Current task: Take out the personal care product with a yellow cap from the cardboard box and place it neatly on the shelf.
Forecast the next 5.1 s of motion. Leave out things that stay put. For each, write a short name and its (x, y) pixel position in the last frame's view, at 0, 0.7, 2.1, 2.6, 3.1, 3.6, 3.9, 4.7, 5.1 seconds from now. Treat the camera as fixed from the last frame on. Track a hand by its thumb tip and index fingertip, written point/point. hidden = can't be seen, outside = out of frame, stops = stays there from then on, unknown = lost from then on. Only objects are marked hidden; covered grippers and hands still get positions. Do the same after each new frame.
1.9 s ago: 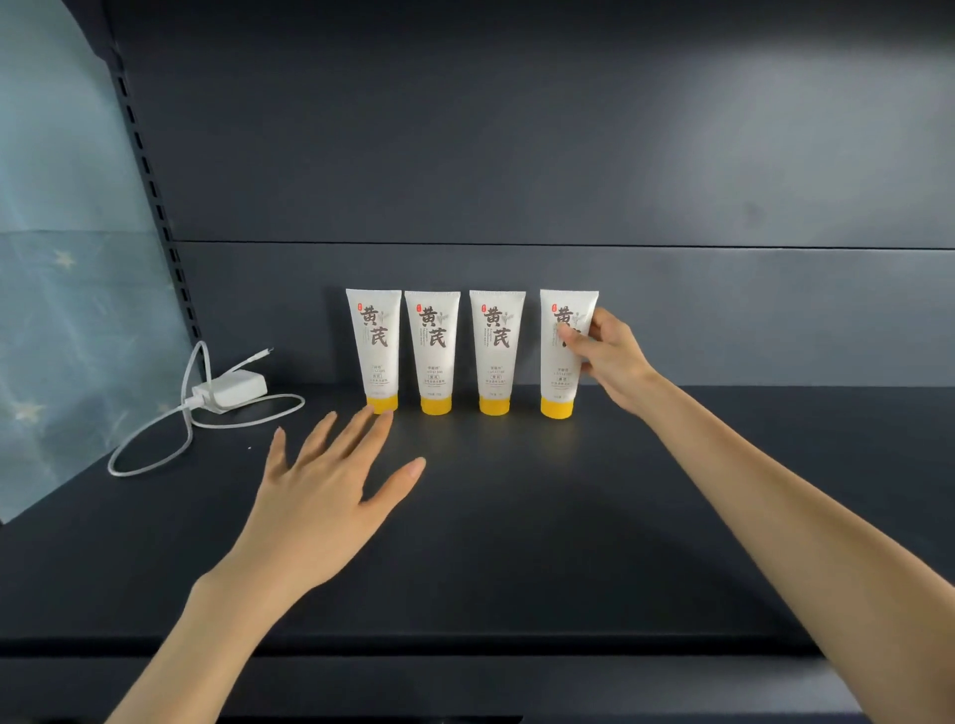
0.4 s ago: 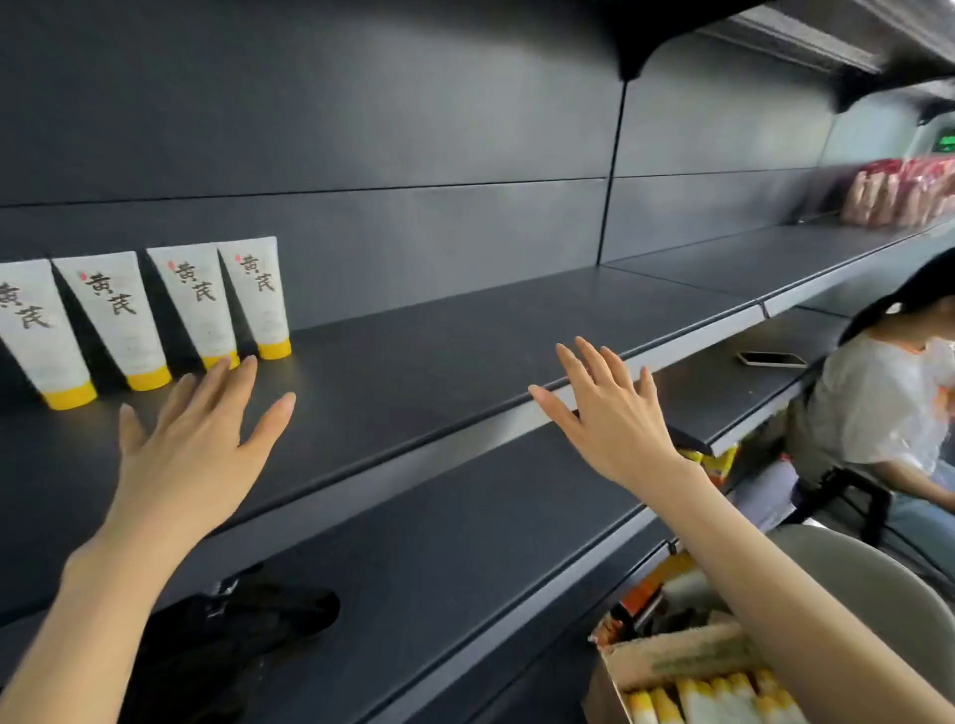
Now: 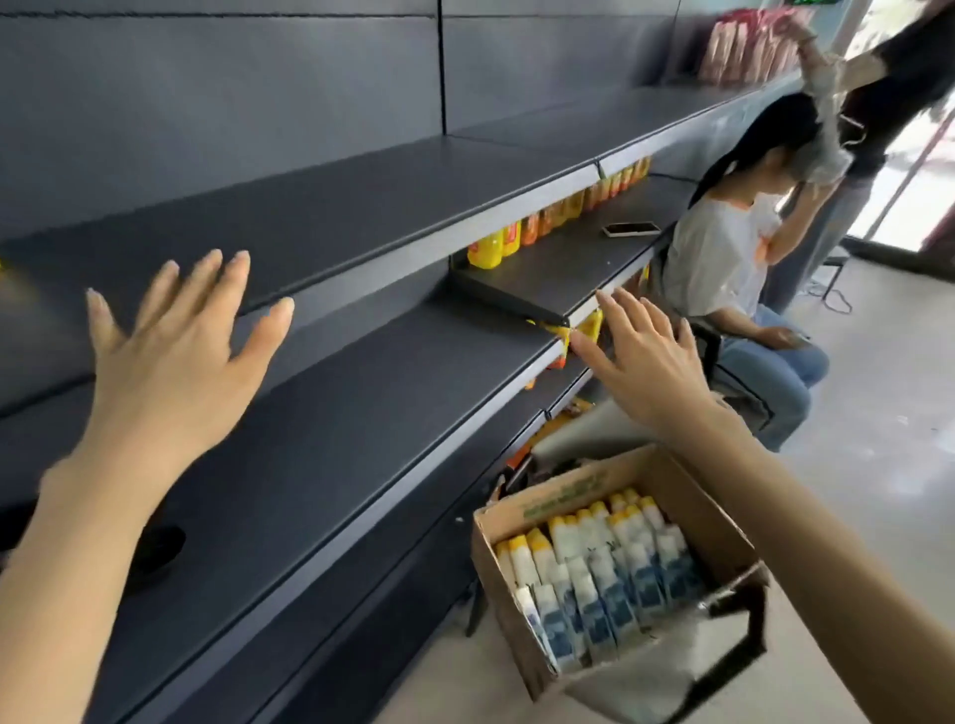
white tube with yellow cap: hidden hidden (630, 515) (627, 501) (584, 498) (548, 473) (553, 459) (542, 460) (493, 481)
white tube with yellow cap: hidden hidden hidden (634, 476) (634, 476) (634, 509) (635, 512) (639, 508) (617, 519)
left hand: (282, 299)/(236, 247) (529, 455)/(497, 430) (572, 487)/(553, 473) (589, 507)/(594, 512) (595, 493)/(584, 496) (557, 468)/(547, 467) (561, 456)/(557, 454) (552, 454)/(543, 449) (499, 463)/(498, 459)
right hand: (574, 333)/(599, 287) (657, 471)/(673, 451) (618, 534)/(610, 513) (628, 496)/(637, 486) (610, 514)/(591, 529) (614, 522)/(612, 506) (622, 530)/(615, 504) (645, 501)/(670, 495) (628, 522)/(605, 533)

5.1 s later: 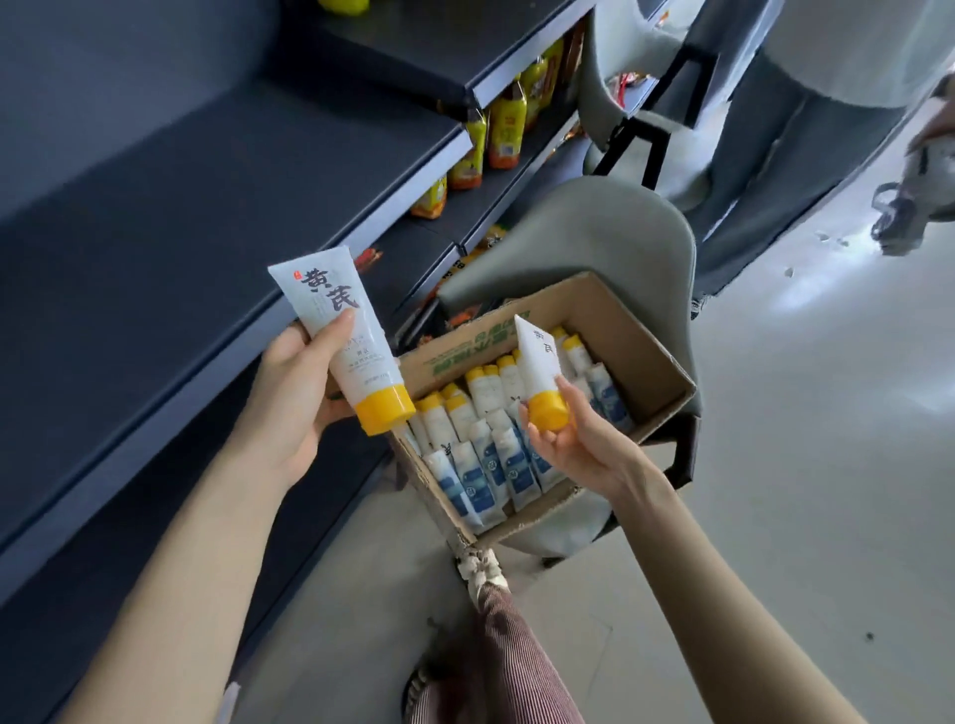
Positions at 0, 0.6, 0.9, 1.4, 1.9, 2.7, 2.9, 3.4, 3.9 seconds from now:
white tube with yellow cap: (540, 372) outside hidden hidden hidden hidden hidden hidden hidden

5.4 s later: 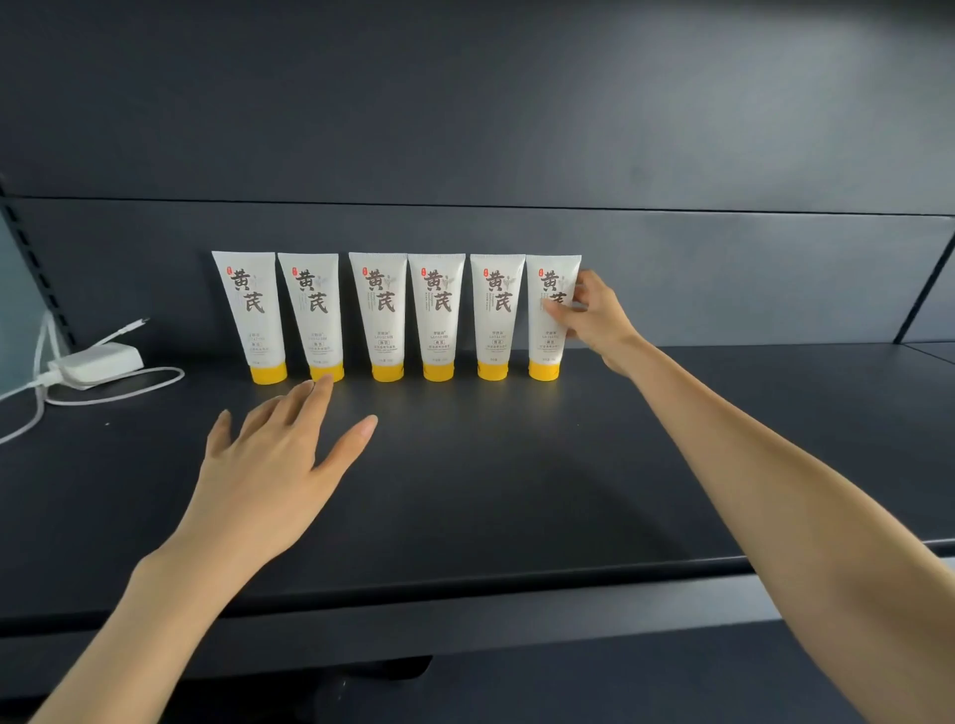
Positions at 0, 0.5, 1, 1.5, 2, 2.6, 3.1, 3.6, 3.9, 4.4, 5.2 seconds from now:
left hand: (365, 425)/(327, 365) (373, 417)/(338, 358) (366, 406)/(334, 346) (703, 484)/(637, 385) outside outside outside outside outside outside outside
right hand: (544, 303)/(556, 285) (541, 330)/(549, 302) (604, 329)/(630, 311) outside unknown

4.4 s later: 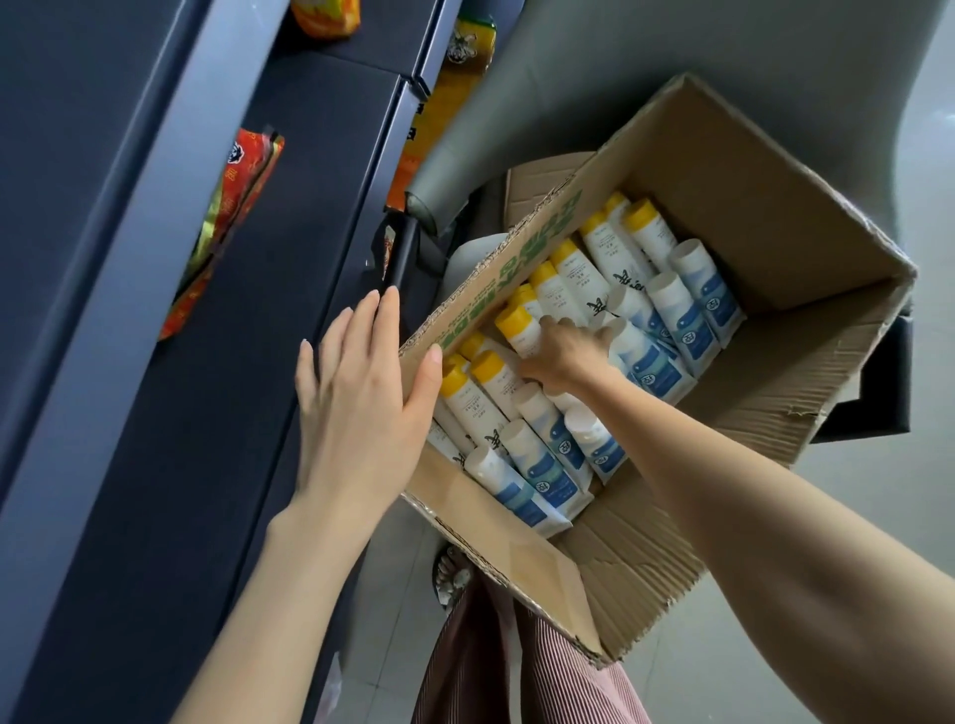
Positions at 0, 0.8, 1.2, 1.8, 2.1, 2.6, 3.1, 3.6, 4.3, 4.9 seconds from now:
white tube with yellow cap: (530, 342) (554, 365) (518, 449) (320, 333) (297, 343) (299, 356) (321, 385) (253, 524) hidden hidden
white tube with yellow cap: (501, 384) (501, 384) (501, 384) (501, 384) (500, 384) (510, 386) (551, 409) (606, 376) hidden hidden
left hand: (432, 342)/(389, 284) (440, 338)/(409, 246) (509, 469)/(486, 444) (360, 389)/(369, 329) (353, 398)/(350, 338) (350, 406)/(353, 343) (376, 430)/(378, 352) (364, 501)/(364, 374) unknown
right hand: (508, 352)/(545, 339) (548, 401)/(521, 350) (526, 454)/(517, 428) (502, 365)/(507, 345) (469, 377)/(485, 340) (498, 384)/(482, 348) (537, 399)/(540, 373) (640, 390)/(599, 398) unknown

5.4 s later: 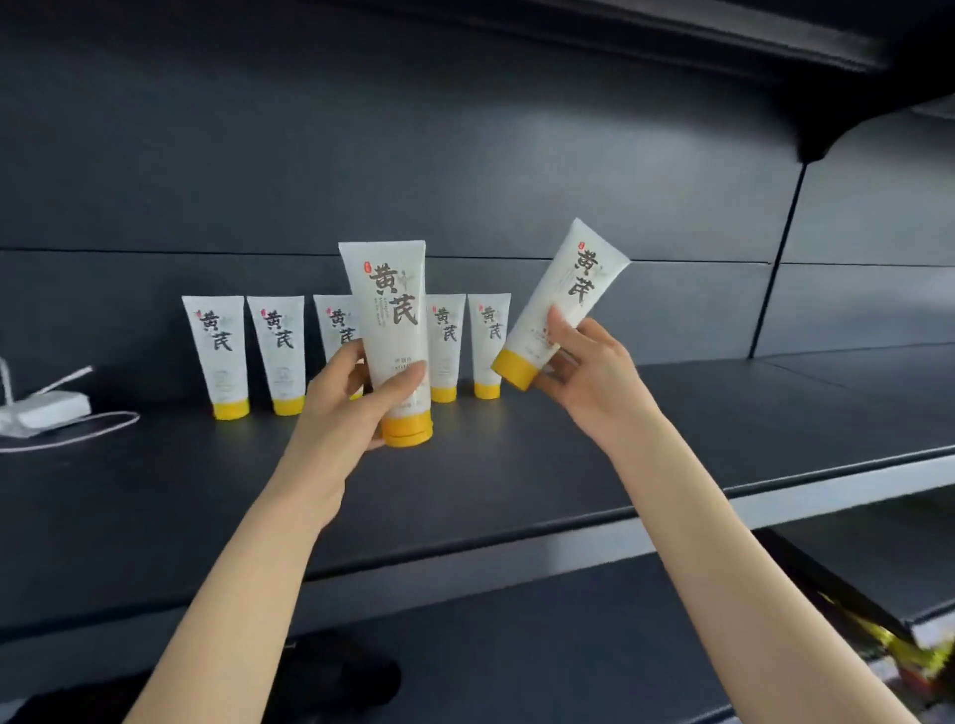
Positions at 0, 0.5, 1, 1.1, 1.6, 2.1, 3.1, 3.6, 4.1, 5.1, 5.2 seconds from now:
white tube with yellow cap: (392, 340) (405, 324) (400, 340) (399, 344) (423, 353) (521, 357) (585, 338) (572, 342) stops
white tube with yellow cap: (560, 305) (551, 321) (544, 342) stops
left hand: (420, 363)/(402, 331) (447, 343)/(420, 313) (449, 356)/(420, 327) (448, 358)/(420, 331) (471, 368)/(444, 337) (546, 368)/(523, 354) (527, 416)/(473, 372) (497, 420)/(443, 379) (491, 415)/(440, 375) (613, 460)/(572, 400) (666, 487)/(624, 418)
right hand: (546, 314)/(535, 318) (541, 334)/(542, 324) (534, 355)/(534, 343) (533, 354)/(532, 341) (536, 343)/(539, 336) (564, 289)/(530, 325) (591, 311)/(598, 305) (575, 317)/(576, 309) (583, 319)/(582, 314) (878, 522)/(907, 473) (939, 584)/outside

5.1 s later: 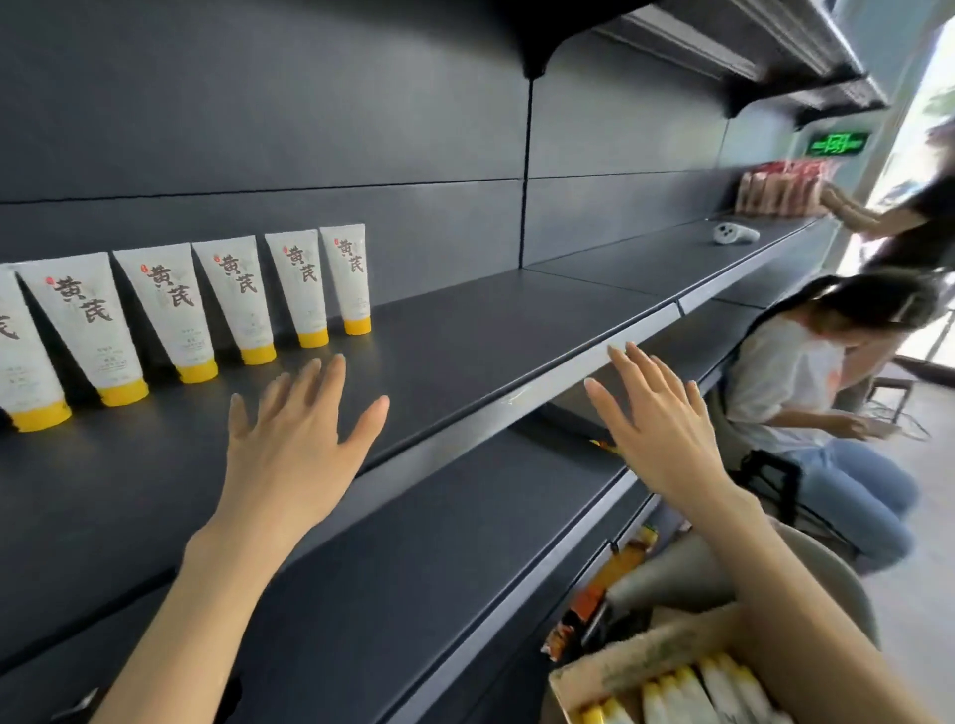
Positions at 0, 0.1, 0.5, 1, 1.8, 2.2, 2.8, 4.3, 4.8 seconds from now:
white tube with yellow cap: hidden hidden (753, 696) (753, 696) (753, 696) (753, 696) (734, 709) (589, 664) (555, 650)
left hand: (380, 397)/(336, 345) (432, 408)/(392, 351) (616, 497)/(587, 441) (648, 573)/(624, 534) (664, 661)/(642, 624) (675, 657)/(649, 620) (672, 659)/(646, 623) (598, 652)/(583, 654) (562, 645)/(556, 648)
right hand: (593, 385)/(610, 340) (630, 417)/(651, 369) (758, 523)/(771, 485) (794, 612)/(812, 591) (750, 701)/(764, 687) (733, 698)/(748, 674) (743, 707)/(733, 689) (628, 699)/(605, 721) outside/(610, 716)

